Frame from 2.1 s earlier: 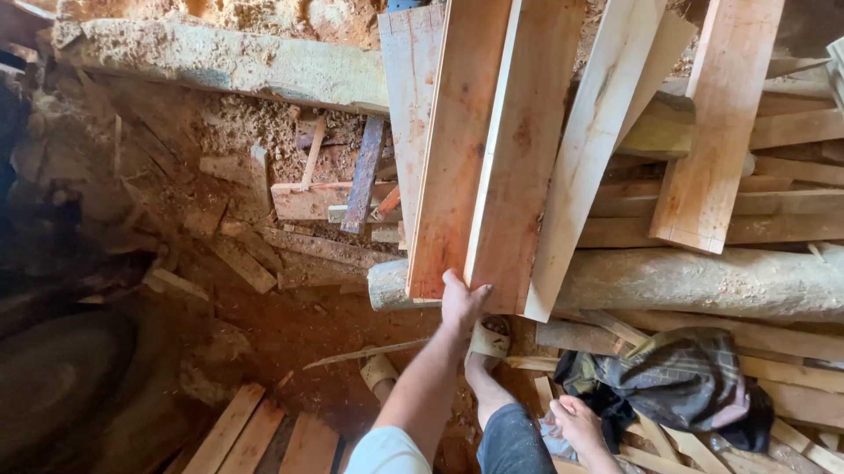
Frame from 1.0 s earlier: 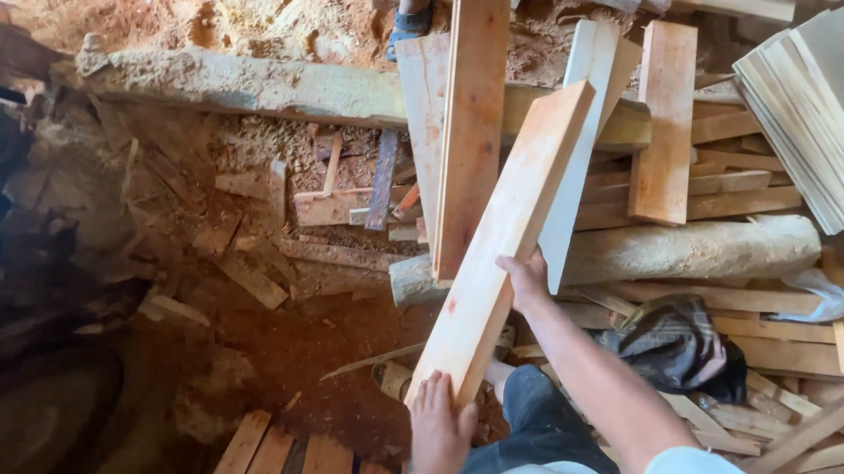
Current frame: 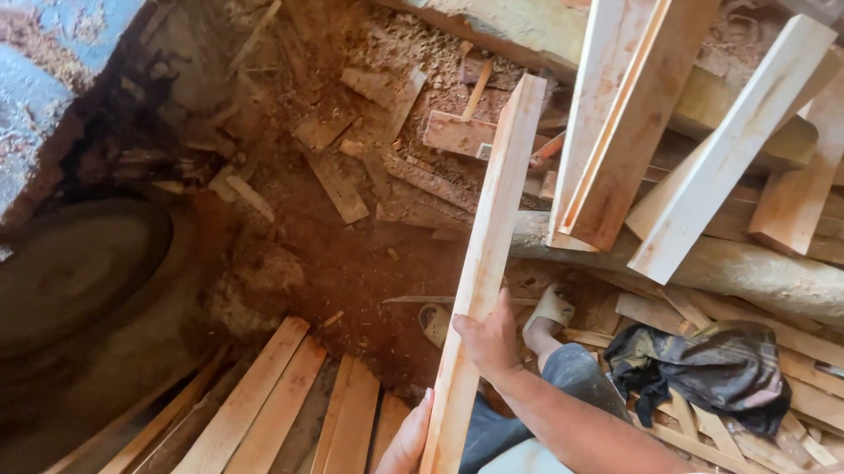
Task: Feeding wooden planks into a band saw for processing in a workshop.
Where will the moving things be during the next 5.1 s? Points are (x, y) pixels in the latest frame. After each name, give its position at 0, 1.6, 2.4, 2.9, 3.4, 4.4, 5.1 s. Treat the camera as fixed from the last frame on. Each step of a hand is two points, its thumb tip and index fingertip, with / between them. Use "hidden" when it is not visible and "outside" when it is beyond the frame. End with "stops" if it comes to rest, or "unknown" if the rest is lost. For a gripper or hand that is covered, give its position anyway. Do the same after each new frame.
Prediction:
grooved wooden plank with a red knot: (485, 270) (68, 241) (27, 323) (32, 319) (22, 310) (1, 304) (1, 299)
left hand: (434, 384)/(458, 390) (185, 324)/(227, 323) (158, 407)/(207, 384) (173, 407)/(214, 399) (174, 401)/(209, 399) (144, 395)/(188, 381) (146, 386)/(188, 375)
right hand: (460, 315)/(488, 280) (62, 278)/(82, 200) outside outside outside outside outside

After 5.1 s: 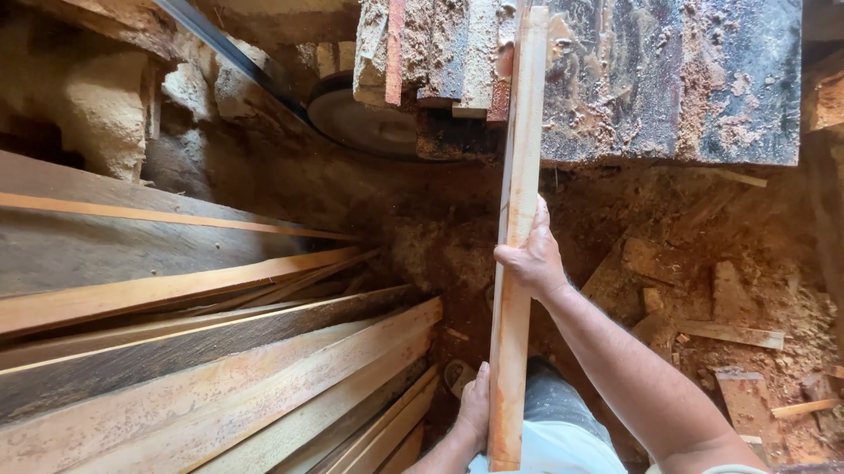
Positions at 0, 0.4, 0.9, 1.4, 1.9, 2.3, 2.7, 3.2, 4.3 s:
grooved wooden plank with a red knot: (518, 237) (521, 234) (519, 228) (520, 241) (536, 304) (538, 299) (516, 282) (516, 266) (513, 240)
left hand: (484, 362)/(507, 386) (486, 361)/(510, 384) (485, 354)/(510, 376) (488, 354)/(510, 378) (479, 448)/(464, 432) (474, 430)/(479, 414) (493, 399)/(517, 426) (487, 389)/(505, 414) (483, 365)/(505, 386)
right hand: (504, 249)/(536, 190) (506, 246)/(534, 188) (505, 238)/(536, 180) (507, 238)/(535, 179) (558, 284)/(540, 280) (534, 277)/(510, 283) (537, 250)/(504, 273) (500, 270)/(539, 213) (497, 244)/(540, 191)

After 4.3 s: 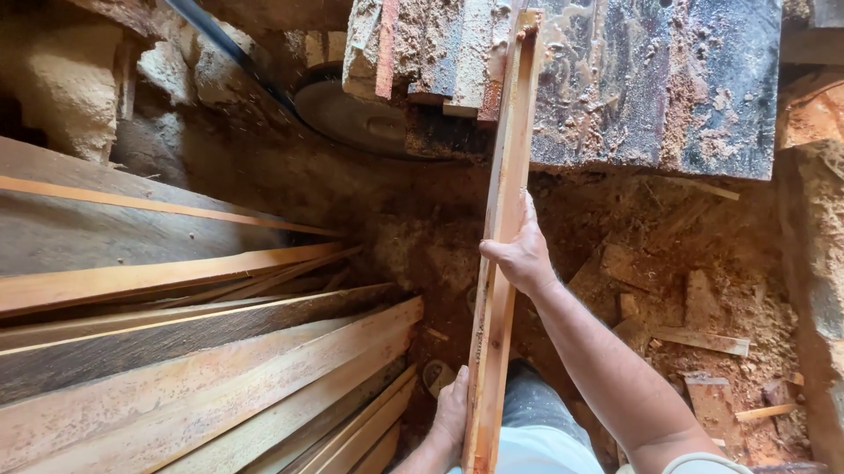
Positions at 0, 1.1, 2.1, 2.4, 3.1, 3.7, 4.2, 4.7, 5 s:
grooved wooden plank with a red knot: (501, 240) (503, 232) (519, 359) (565, 395) (458, 359) (547, 296) (502, 298) (501, 272) (502, 262)
left hand: (466, 365)/(486, 387) (468, 353)/(487, 379) (429, 452)/(424, 422) outside (553, 412)/(546, 414) (487, 419)/(489, 435) (463, 420)/(484, 441) (461, 398)/(479, 420) (463, 390)/(483, 413)
right hand: (486, 244)/(530, 192) (488, 227)/(532, 179) (580, 426)/(584, 364) (746, 330)/(712, 304) (582, 448)/(576, 401) (544, 311)/(559, 287) (478, 319)/(515, 261) (486, 290)/(520, 233) (488, 284)/(519, 224)

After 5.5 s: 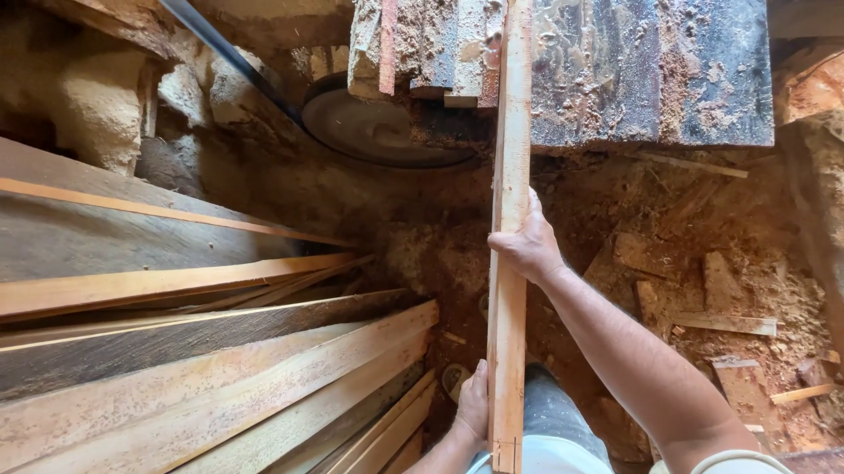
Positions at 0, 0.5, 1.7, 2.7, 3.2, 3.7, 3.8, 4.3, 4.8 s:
grooved wooden plank with a red knot: (510, 226) (512, 225) (508, 235) (518, 267) (507, 254) (507, 231) (508, 232) (506, 226) (508, 222)
left hand: (483, 359)/(506, 380) (482, 351)/(505, 372) (480, 353)/(506, 369) (490, 400)/(512, 404) (480, 372)/(499, 397) (480, 355)/(500, 380) (481, 353)/(502, 379) (480, 347)/(502, 371) (480, 340)/(502, 366)
right hand: (497, 238)/(523, 183) (498, 229)/(520, 178) (495, 233)/(522, 182) (505, 251)/(487, 261) (488, 259)/(526, 202) (490, 237)/(529, 184) (490, 236)/(528, 182) (488, 231)/(526, 177) (488, 224)/(523, 170)

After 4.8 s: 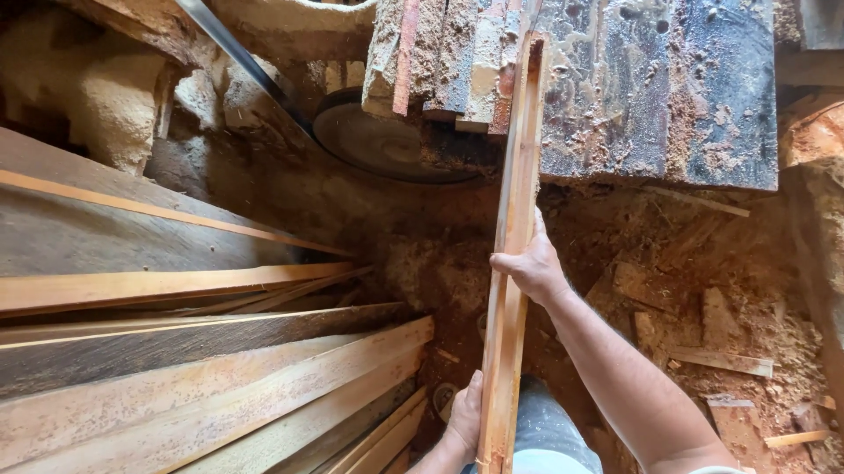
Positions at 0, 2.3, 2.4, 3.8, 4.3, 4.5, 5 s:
grooved wooden plank with a red knot: (513, 253) outside outside outside outside stops
right hand: (494, 256)/(531, 203) outside outside outside outside outside outside

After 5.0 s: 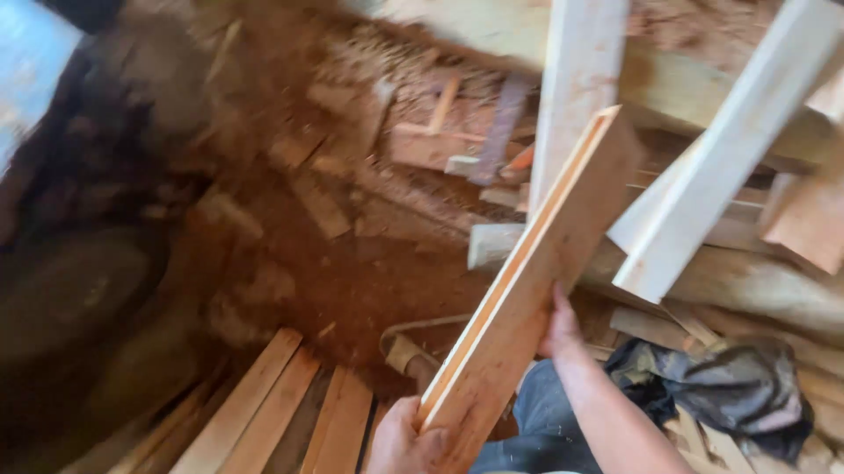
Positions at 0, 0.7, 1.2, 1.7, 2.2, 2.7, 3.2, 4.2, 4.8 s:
grooved wooden plank with orange stains: (531, 283) (122, 333) (46, 348) (31, 347) (15, 334) (12, 330) (4, 329) (1, 324) (45, 353)
left hand: (443, 431)/(438, 421) outside/(208, 470) (127, 451)/(163, 441) (101, 454)/(141, 447) (76, 443)/(118, 435) (74, 441)/(115, 431) (58, 443)/(103, 433) (59, 432)/(101, 421) outside/(134, 447)
right hand: (557, 284)/(526, 288) outside outside outside outside outside outside outside outside

